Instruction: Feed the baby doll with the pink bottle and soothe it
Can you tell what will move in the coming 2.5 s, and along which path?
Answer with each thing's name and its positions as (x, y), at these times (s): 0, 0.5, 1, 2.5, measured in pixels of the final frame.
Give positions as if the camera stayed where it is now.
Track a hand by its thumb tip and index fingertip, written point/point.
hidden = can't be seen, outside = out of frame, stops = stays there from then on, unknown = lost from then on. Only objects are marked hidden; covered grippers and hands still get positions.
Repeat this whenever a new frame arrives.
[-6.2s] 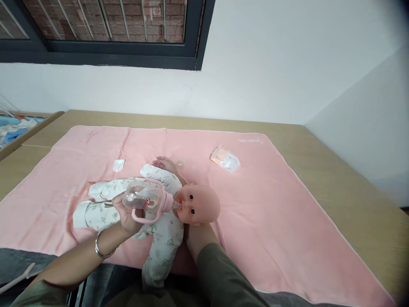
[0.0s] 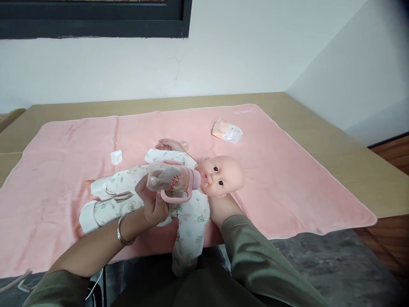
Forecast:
left hand: (159, 192)/(148, 177) (159, 191)/(147, 178) (162, 192)/(150, 180) (172, 207)/(149, 180)
right hand: (212, 200)/(222, 199) (216, 192)/(226, 191) (208, 192)/(225, 196) (208, 191)/(226, 183)

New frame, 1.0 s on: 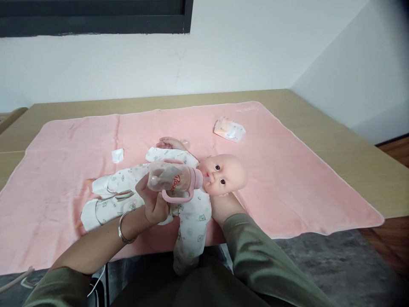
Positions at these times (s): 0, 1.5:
left hand: (163, 191)/(151, 178) (174, 206)/(150, 179)
right hand: (210, 191)/(227, 195) (210, 189)/(228, 182)

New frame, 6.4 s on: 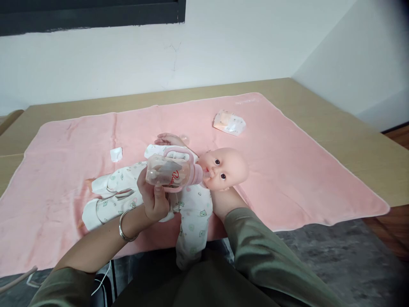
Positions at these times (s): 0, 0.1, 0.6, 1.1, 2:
right hand: (205, 160)/(203, 164) (206, 166)/(203, 169) (201, 153)/(199, 161) (204, 186)/(206, 185) (208, 189)/(205, 185)

